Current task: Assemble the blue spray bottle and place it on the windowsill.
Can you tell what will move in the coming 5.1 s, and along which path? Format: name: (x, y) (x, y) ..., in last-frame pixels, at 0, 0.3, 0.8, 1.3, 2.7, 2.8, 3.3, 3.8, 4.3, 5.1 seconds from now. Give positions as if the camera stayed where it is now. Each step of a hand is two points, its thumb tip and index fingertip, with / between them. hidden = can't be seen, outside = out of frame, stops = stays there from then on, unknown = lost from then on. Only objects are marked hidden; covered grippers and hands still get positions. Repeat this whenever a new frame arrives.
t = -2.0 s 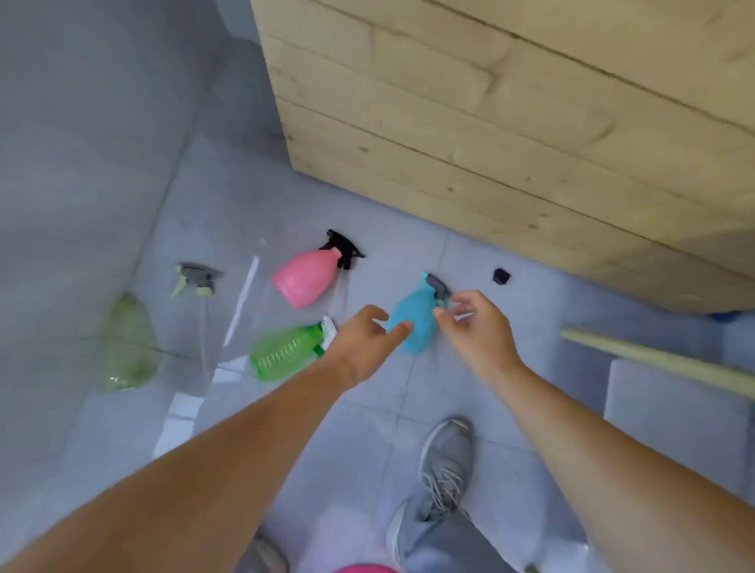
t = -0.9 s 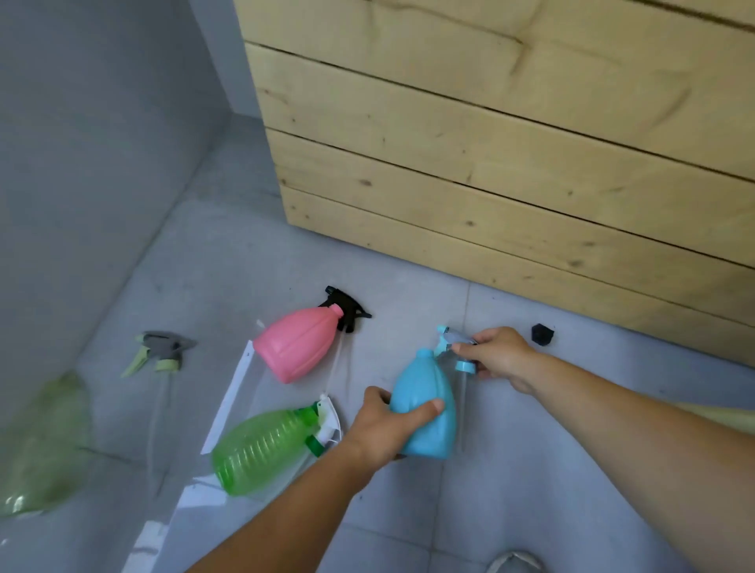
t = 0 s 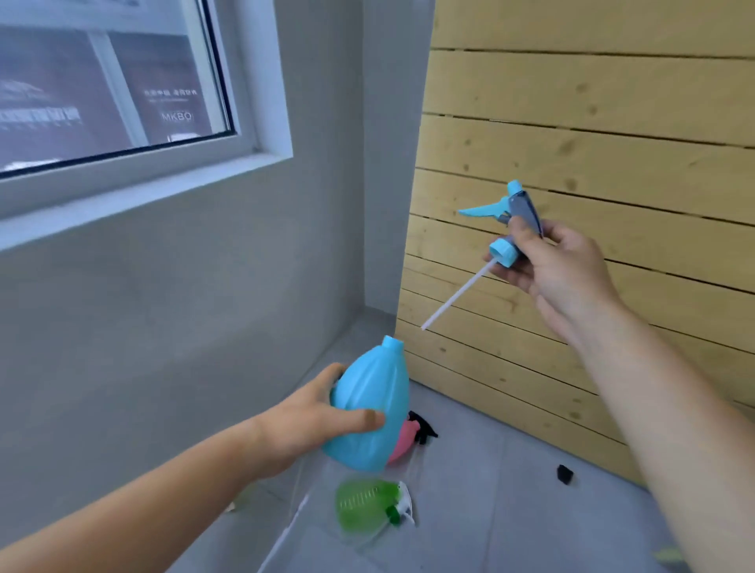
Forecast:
blue bottle body: (370, 405) (365, 421) (372, 414) (381, 395) (368, 408) (372, 390) (381, 404) (379, 396) (346, 336) (219, 116)
blue and gray spray head: (514, 215) (478, 242) (423, 304) (428, 318) (417, 319) (422, 313) (409, 302) (404, 301) (338, 238) (187, 25)
left hand: (383, 425)/(371, 388) (373, 446)/(367, 395) (376, 414)/(393, 378) (401, 414)/(379, 352) (379, 382)/(380, 382) (396, 394)/(366, 365) (395, 388)/(394, 384) (405, 401)/(374, 374) (355, 311)/(334, 315) (211, 115)/(189, 104)
right hand: (513, 219)/(508, 228) (477, 251)/(471, 255) (415, 332)/(408, 315) (406, 331)/(403, 332) (402, 336)/(394, 340) (406, 332)/(396, 335) (408, 320)/(402, 325) (402, 323)/(396, 325) (388, 314)/(372, 303) (226, 100)/(227, 97)

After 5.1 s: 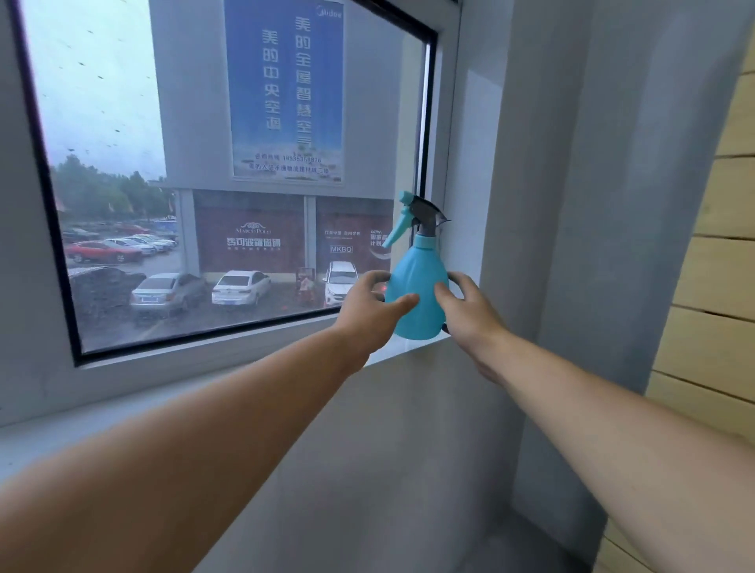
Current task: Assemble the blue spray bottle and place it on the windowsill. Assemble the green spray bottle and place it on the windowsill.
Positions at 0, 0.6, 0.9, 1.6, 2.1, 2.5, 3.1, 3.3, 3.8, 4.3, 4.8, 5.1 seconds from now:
blue and gray spray head: (419, 215) (406, 235) stops
left hand: (418, 296)/(395, 279) (409, 301)/(391, 288) (406, 295)/(370, 279) outside outside outside outside outside outside outside outside outside
right hand: (437, 281)/(433, 275) (427, 299)/(421, 286) (435, 304)/(454, 287) outside outside outside outside outside outside outside outside outside

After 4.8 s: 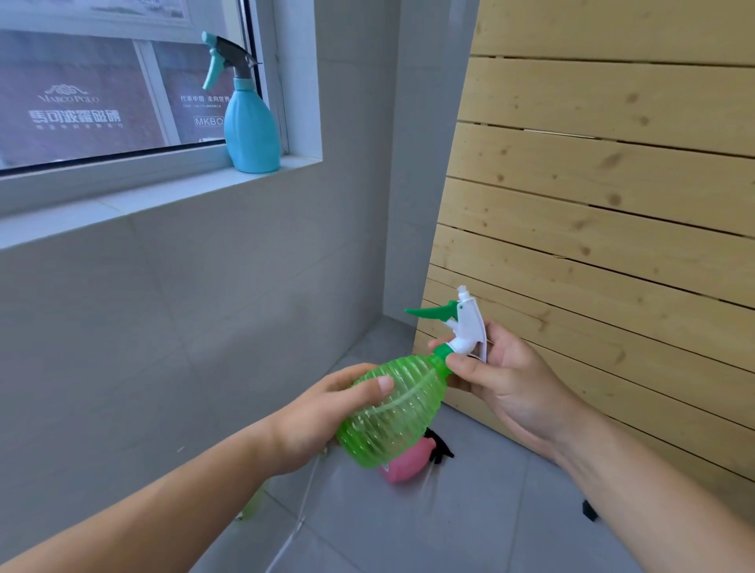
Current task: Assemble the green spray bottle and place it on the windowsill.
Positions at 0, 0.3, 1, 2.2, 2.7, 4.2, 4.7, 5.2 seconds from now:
green ribbed bottle body: (393, 409) (394, 419) (422, 410) (420, 402) (422, 397) (182, 144) stops
white and green spray head: (464, 323) (471, 326) (490, 320) (480, 312) (484, 316) (141, 49) (143, 51) (146, 54)
left hand: (394, 382)/(407, 384) (388, 367)/(423, 405) (426, 379)/(433, 385) (427, 376)/(424, 377) (435, 388)/(417, 372) (171, 141)/(162, 132) (168, 135)/(154, 134) (168, 135)/(139, 127)
right hand: (447, 360)/(443, 333) (454, 365)/(440, 340) (458, 336)/(458, 343) (461, 346)/(457, 339) (460, 338)/(456, 345) (183, 134)/(193, 119) (184, 140)/(198, 123) (183, 148)/(204, 118)

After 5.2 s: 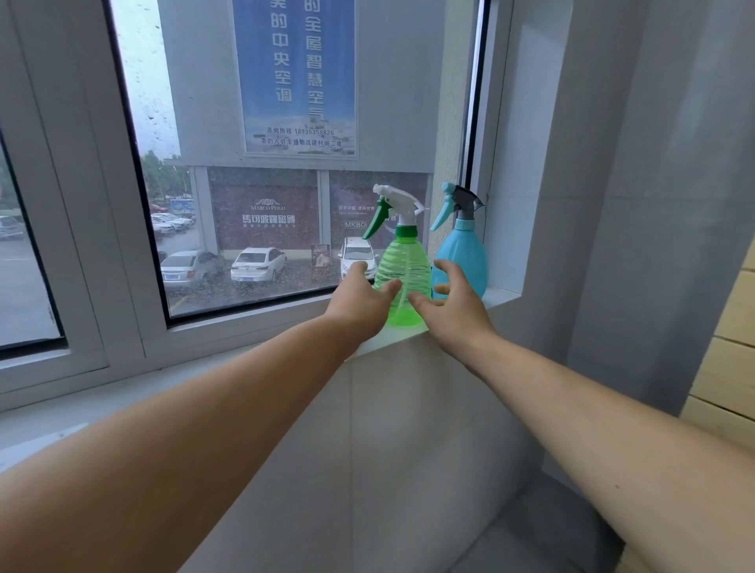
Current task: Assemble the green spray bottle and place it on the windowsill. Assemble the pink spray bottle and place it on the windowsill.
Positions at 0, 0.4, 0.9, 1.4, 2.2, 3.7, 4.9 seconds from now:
left hand: (397, 277)/(367, 264) (415, 284)/(380, 289) outside outside outside outside outside
right hand: (410, 290)/(431, 259) (465, 312)/(483, 285) outside outside outside outside outside

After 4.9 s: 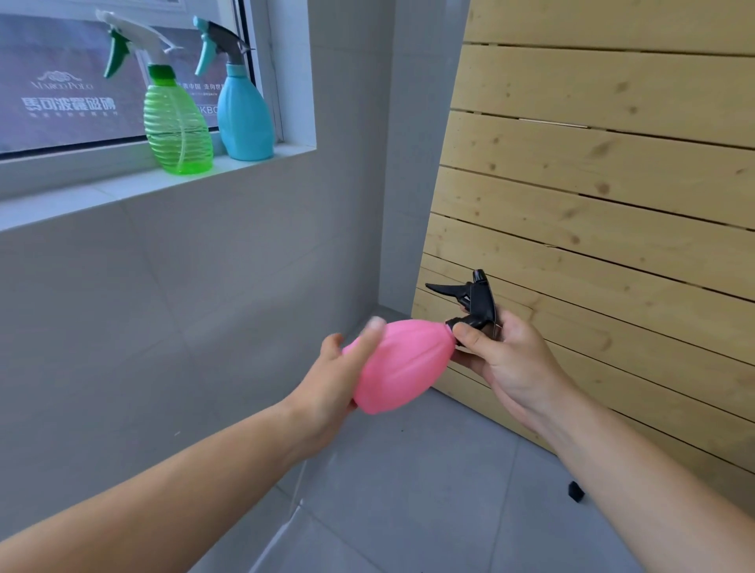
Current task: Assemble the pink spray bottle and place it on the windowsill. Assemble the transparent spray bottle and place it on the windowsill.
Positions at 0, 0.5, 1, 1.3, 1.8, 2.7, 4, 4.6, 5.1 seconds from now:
pink bottle body: (400, 364) (406, 387) (411, 394) (416, 390) (412, 401) (375, 362) (70, 139) (76, 137) (76, 137)
black spray head: (473, 301) (462, 309) (448, 304) (452, 298) (443, 297) (392, 254) outside stops
left hand: (389, 327)/(363, 330) (417, 384)/(405, 369) (424, 390)/(406, 369) (436, 400)/(409, 364) (433, 390)/(418, 367) (390, 345)/(376, 318) (56, 119)/(37, 123) (50, 112)/outside (212, 283)/(199, 285)
right hand: (455, 327)/(453, 314) (449, 335)/(449, 328) (442, 332)/(440, 321) (450, 321)/(443, 314) (450, 320)/(434, 317) (411, 300)/(408, 289) (61, 119)/(76, 99) (77, 127)/(110, 90) (252, 277)/(256, 272)

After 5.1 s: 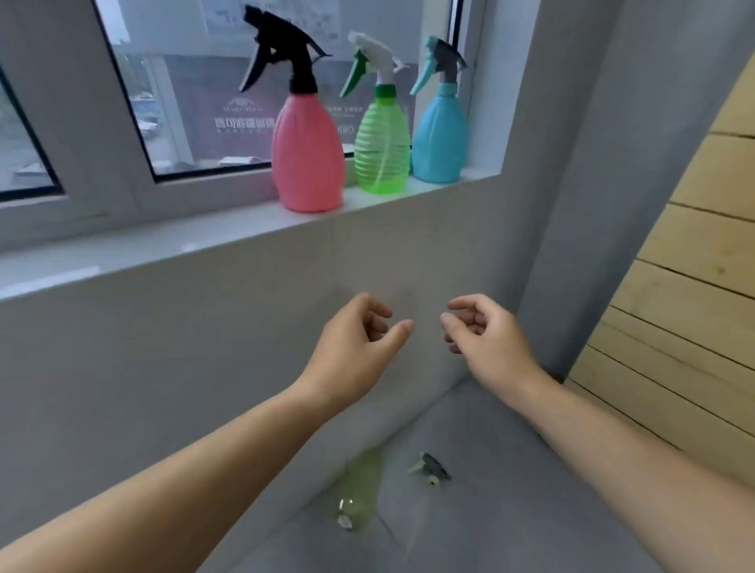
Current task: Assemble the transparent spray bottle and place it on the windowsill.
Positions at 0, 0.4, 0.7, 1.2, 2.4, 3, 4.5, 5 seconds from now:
transparent yellowish bottle body: (359, 489) (359, 489) (366, 484) (367, 494) (545, 508) (642, 554) (651, 567) (644, 556)
pale green and gray spray head: (432, 469) (432, 469) (430, 462) (427, 466) outside outside (746, 425) (736, 422)
left hand: (409, 321)/(391, 319) (390, 457)/(372, 449) (385, 479)/(354, 461) (381, 495)/(358, 488) (544, 536)/(521, 450) outside/(610, 487) (640, 571)/(648, 500) (634, 566)/(637, 488)
right hand: (442, 317)/(447, 312) (453, 460)/(459, 459) (436, 466)/(447, 468) (426, 473)/(440, 477) outside (720, 426)/(709, 412) (664, 427)/(647, 416) (655, 438)/(652, 426)

